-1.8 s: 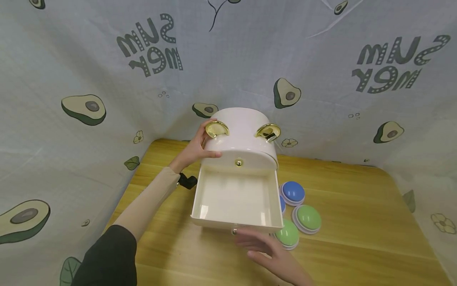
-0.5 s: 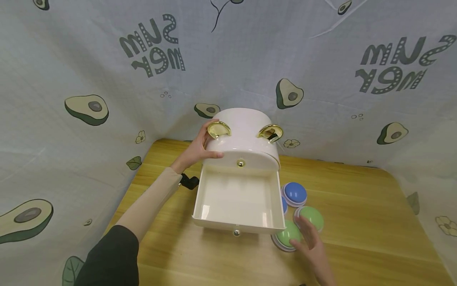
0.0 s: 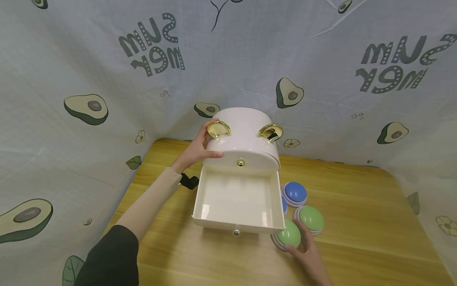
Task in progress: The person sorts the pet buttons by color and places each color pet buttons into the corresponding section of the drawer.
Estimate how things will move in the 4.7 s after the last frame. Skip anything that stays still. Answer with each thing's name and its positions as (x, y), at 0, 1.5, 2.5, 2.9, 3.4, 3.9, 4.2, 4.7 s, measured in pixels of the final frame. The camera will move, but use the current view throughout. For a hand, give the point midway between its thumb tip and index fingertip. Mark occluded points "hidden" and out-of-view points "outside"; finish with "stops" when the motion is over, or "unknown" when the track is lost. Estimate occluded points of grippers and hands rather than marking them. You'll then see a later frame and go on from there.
green pet button: (288, 235) (303, 220) (269, 197) (237, 200) (216, 199) (213, 201) (213, 203) (217, 208)
right hand: (300, 234) (315, 222) (280, 198) (247, 198) (223, 199) (220, 200) (218, 201) (223, 197)

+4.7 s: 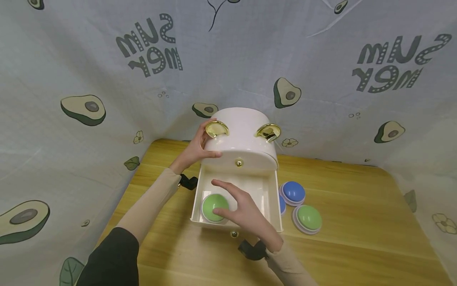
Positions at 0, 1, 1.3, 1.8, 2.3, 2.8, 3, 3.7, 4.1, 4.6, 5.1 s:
green pet button: (308, 218) (308, 218) (308, 218) (308, 218) (307, 218) (308, 218) (308, 218) (315, 208) (315, 201) (301, 192) (279, 187)
right hand: (221, 197) (306, 190) (318, 197) (325, 206) (321, 215) (320, 219) (320, 219) (329, 209) (326, 201) (312, 193) (290, 188)

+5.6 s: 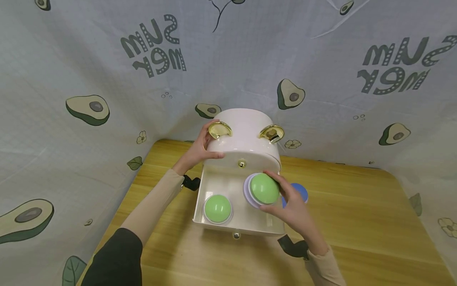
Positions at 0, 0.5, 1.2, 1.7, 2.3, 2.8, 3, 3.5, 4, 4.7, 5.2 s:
green pet button: (262, 190) (256, 192) (250, 206) stops
white rectangular drawer with gold knob: (239, 204) (239, 204) (239, 204) (239, 204) (239, 204) (239, 204) (239, 204) (239, 205) (239, 204) (243, 192) (241, 181)
right hand: (271, 190) (264, 193) (261, 196) (263, 197) (267, 217) (247, 256) (243, 260) (242, 249) (241, 247) (247, 217) (244, 199)

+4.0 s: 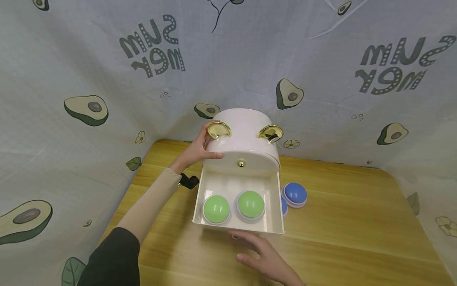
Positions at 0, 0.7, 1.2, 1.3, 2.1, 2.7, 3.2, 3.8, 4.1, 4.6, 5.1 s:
white rectangular drawer with gold knob: (239, 204) (242, 192) (240, 181) (240, 180) (240, 176) stops
right hand: (241, 247) (247, 217) (243, 199) (243, 197) (242, 183) (242, 183) (243, 182) (252, 188) (252, 193) (245, 194) (242, 192)

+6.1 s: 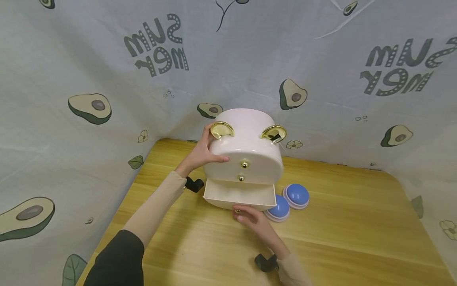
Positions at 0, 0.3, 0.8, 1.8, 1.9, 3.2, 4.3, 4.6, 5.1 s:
white curved drawer with gold knob: (239, 196) (239, 201) (240, 205) stops
right hand: (244, 214) (244, 226) (245, 235) (251, 242) (262, 237) (299, 207) (290, 209) stops

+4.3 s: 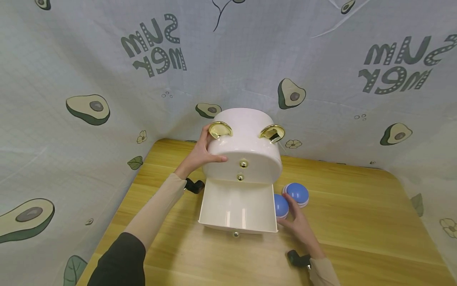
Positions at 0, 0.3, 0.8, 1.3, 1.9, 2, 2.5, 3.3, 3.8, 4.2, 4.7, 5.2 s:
blue pet button: (281, 207) (281, 207) (281, 207) (285, 209) (293, 202) (291, 201) (266, 199) (221, 200) (217, 203) (239, 207) stops
right hand: (289, 208) (288, 208) (288, 209) (295, 210) (308, 204) (306, 202) (280, 200) (233, 200) (228, 204) (229, 204) (243, 199) (271, 193)

